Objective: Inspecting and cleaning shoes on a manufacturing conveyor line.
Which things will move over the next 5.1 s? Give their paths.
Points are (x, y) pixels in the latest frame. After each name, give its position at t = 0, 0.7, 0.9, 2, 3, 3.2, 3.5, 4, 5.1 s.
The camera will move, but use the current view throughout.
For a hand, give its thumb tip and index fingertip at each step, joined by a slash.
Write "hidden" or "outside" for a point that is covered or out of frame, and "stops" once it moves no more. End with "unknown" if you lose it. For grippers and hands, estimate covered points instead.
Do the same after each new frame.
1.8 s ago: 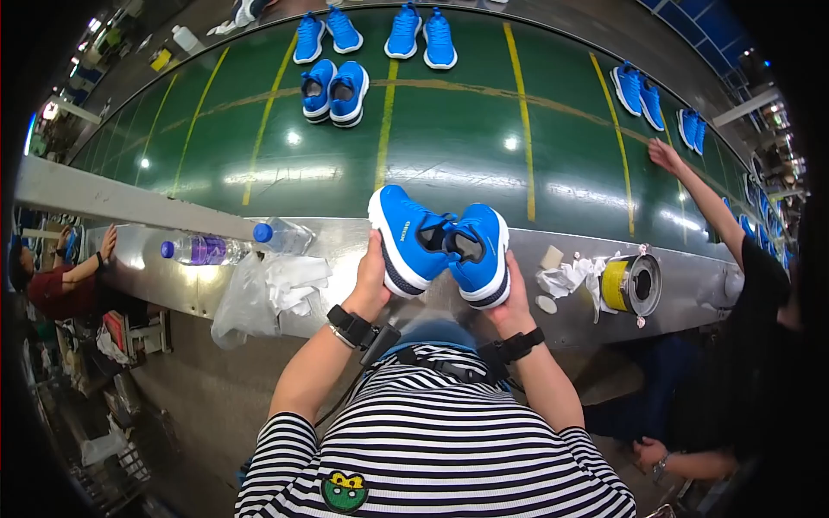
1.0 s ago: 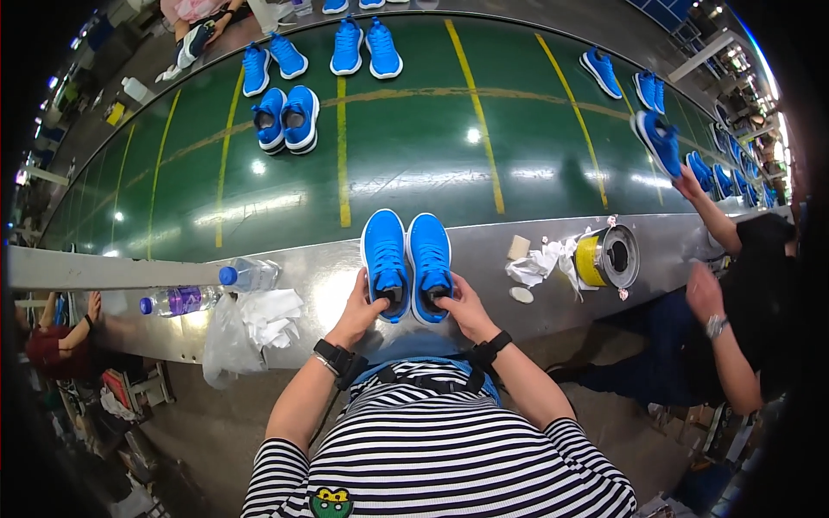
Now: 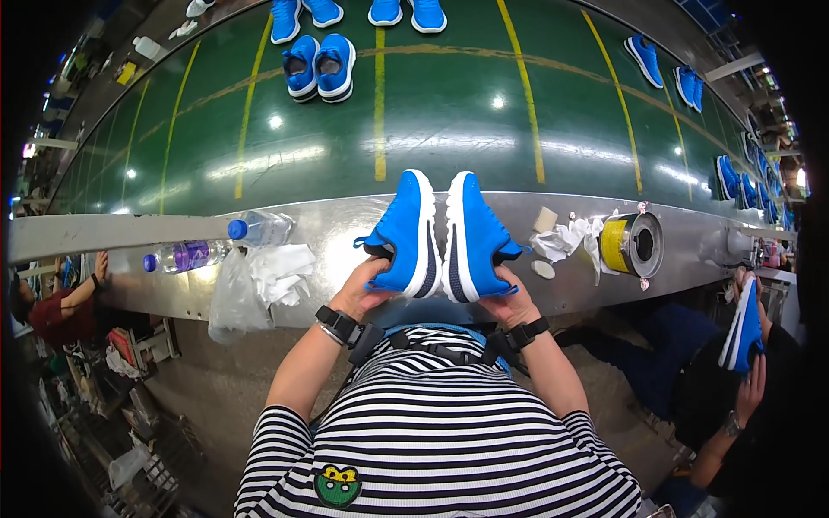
blue sneaker with white sole: (405, 236) (406, 224) (406, 227) (357, 254) (379, 253) (365, 264) (379, 261) (378, 265) (373, 267)
blue sneaker with white sole: (474, 238) (484, 222) (485, 223) (461, 244) stops
small white cloth: (551, 245) (551, 245) (551, 245) (540, 247) (514, 316) (448, 319) (409, 264) (404, 260) (385, 245)
left hand: (390, 261)/(402, 253) (389, 230)/(406, 226) (387, 226)/(405, 226) (363, 285)/(358, 288) (377, 274)/(393, 235) (381, 273)/(381, 234) (380, 279)/(385, 242) (377, 279)/(387, 246) (378, 282)/(376, 246)
right hand: (487, 269)/(478, 258) (511, 235)/(476, 230) (510, 234)/(474, 230) (534, 254)/(544, 243) (518, 320)/(519, 308) (447, 319)/(455, 307) (409, 269)/(413, 262) (408, 273)/(408, 267) (396, 242)/(394, 240)

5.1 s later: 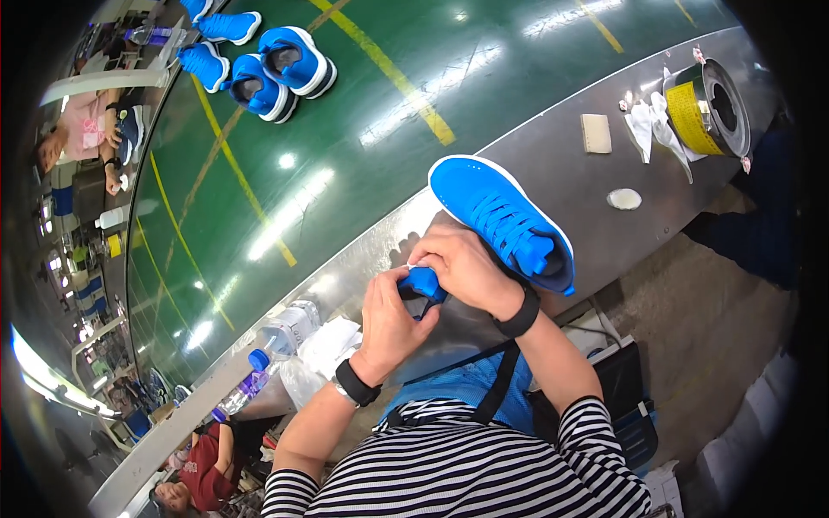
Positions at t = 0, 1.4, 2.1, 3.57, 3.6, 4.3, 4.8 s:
blue sneaker with white sole: (420, 287) (410, 293) (405, 299) (428, 272) (431, 271) (400, 257) (429, 231)
blue sneaker with white sole: (503, 223) (503, 223) (503, 223) (486, 226) (487, 226) (502, 212) (515, 198)
small white cloth: (413, 265) (431, 310) (418, 252) (615, 191) stops
left hand: (431, 307)/(405, 271) (419, 297)/(401, 270) (416, 299)/(400, 271) (424, 309)/(420, 294) (425, 311)/(423, 297) (391, 283)/(412, 249) (414, 251)/(445, 221)
right hand: (425, 254)/(421, 254) (439, 309)/(437, 308) (434, 250)/(431, 252) (526, 251)/(516, 206) (524, 253)/(512, 212) unknown

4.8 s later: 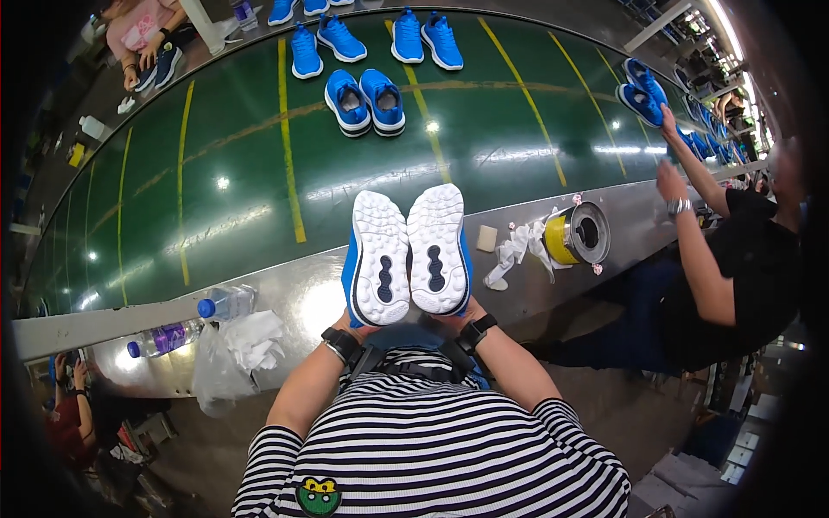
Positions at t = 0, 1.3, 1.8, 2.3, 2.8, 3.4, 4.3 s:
blue sneaker with white sole: (377, 259) (376, 279) (380, 288) (370, 279) (360, 267) stops
blue sneaker with white sole: (439, 250) (454, 267) (456, 274) (439, 262) (430, 252) (417, 250) (415, 252)
left hand: (369, 263)/(395, 251) (386, 307)/(404, 297) (380, 310)/(388, 296) (361, 301)/(366, 283) (351, 289)/(344, 253) (357, 304)/(326, 264) (363, 315)/(329, 279)
right hand: (447, 278)/(428, 269) (465, 279)/(452, 265) (458, 297)/(446, 284) (458, 290)/(446, 271) (446, 280)/(453, 242) (436, 282)/(444, 244) (429, 297)/(444, 256)

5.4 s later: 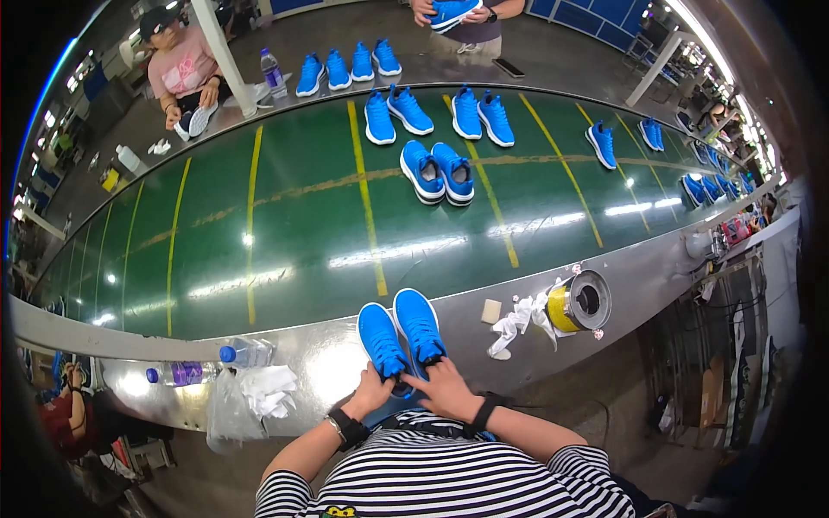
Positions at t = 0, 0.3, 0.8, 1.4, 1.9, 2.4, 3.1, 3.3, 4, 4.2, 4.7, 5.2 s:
blue sneaker with white sole: (383, 346) (410, 336) (528, 202) (536, 189) stops
blue sneaker with white sole: (420, 332) (444, 313) (555, 201) (562, 193) stops
blue sneaker with white sole: (421, 172) (421, 172) (421, 172) (460, 143) (444, 174) (314, 347) (321, 362) (326, 359) stops
blue sneaker with white sole: (452, 174) (452, 174) (452, 174) (458, 173) (441, 209) (362, 354) (367, 356) (372, 358) (369, 367) stops
white oval eraser: (501, 354) (501, 354) (501, 354) (501, 354) (501, 354) (501, 354) (501, 354) (501, 354) (489, 354) (495, 371) (344, 328) (340, 329)
left hand: (388, 378)/(375, 362) (395, 372)/(395, 363) (401, 297)/(399, 280) (446, 201)/(464, 184) (430, 239)/(421, 223) (363, 414)/(363, 396) (340, 400)/(313, 368) (339, 398)/(317, 365) (304, 395)/(296, 369) (323, 384)/(314, 358) (356, 379)/(345, 353) (356, 378)/(345, 354)
right hand: (422, 401)/(405, 379) (437, 372)/(437, 351) (537, 235)/(540, 219) (664, 204)/(666, 181) (710, 286)/(713, 295) (467, 322)/(469, 298) (383, 390)/(390, 353) (385, 395)/(396, 358) (491, 357)/(501, 354) (494, 370)/(499, 370) (350, 330)/(349, 320) (337, 331)/(345, 327)

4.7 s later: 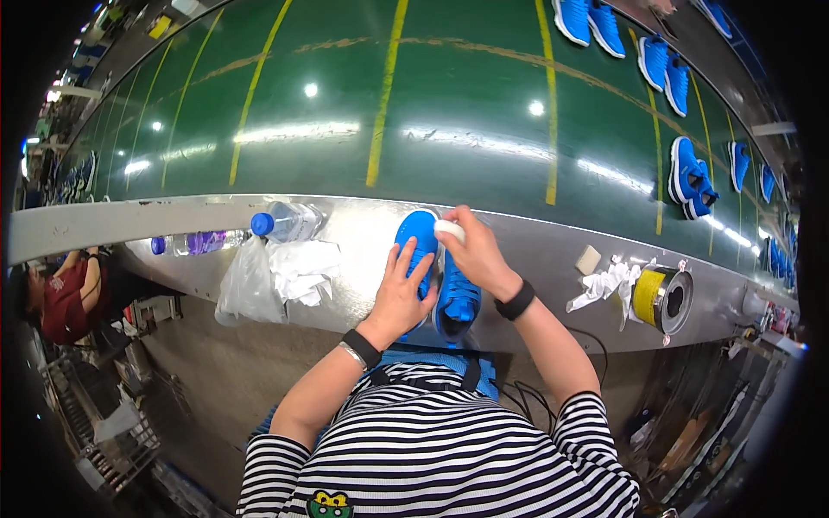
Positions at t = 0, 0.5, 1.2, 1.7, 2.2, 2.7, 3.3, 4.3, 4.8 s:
white oval eraser: (448, 231) (436, 227) (433, 225) (419, 199) (423, 217) (430, 223) (428, 219) (423, 214) (427, 222)
right hand: (450, 233)/(453, 220) (430, 226)/(439, 224) (430, 223)/(436, 223) (423, 199)/(429, 199) (423, 215)/(430, 211) (428, 224)/(437, 222) stops

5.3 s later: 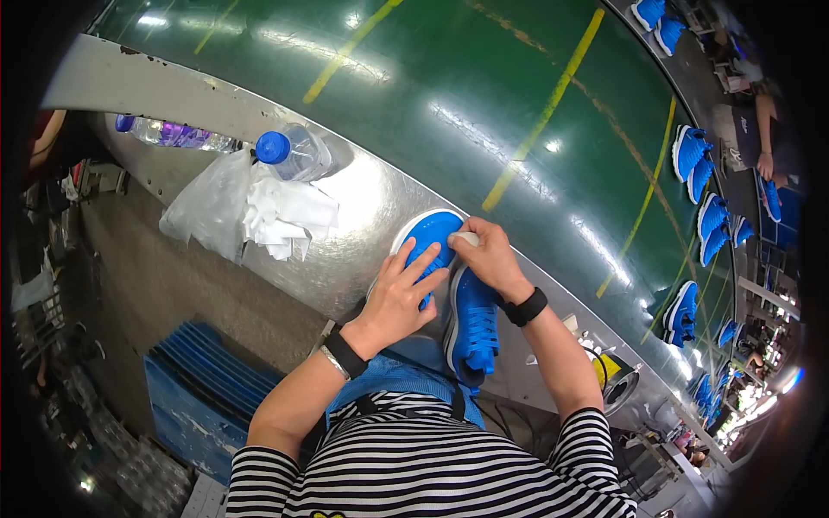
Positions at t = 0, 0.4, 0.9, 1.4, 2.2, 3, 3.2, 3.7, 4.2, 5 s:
blue sneaker with white sole: (473, 325) (473, 325) (473, 325) (471, 306) (483, 311) (491, 307) (489, 310) (496, 319) (504, 331) (488, 332)
white oval eraser: (464, 240) (478, 241) (537, 305) stops
left hand: (425, 299)/(443, 273) (423, 295)/(440, 269) (434, 285)/(441, 224) (379, 291)/(392, 249) (385, 278)/(397, 273) (393, 283)/(407, 275) (392, 288)/(407, 272) (393, 273)/(409, 256) (397, 279)/(422, 237) (381, 275)/(392, 264)
right hand: (453, 237)/(462, 243) (477, 236)/(479, 239) (539, 305)/(548, 301) (456, 335)/(475, 306) (463, 333)/(465, 318) (472, 327)/(471, 306) (469, 329)/(472, 307) (474, 336)/(485, 312) (483, 342)/(509, 309) (452, 336)/(456, 307)

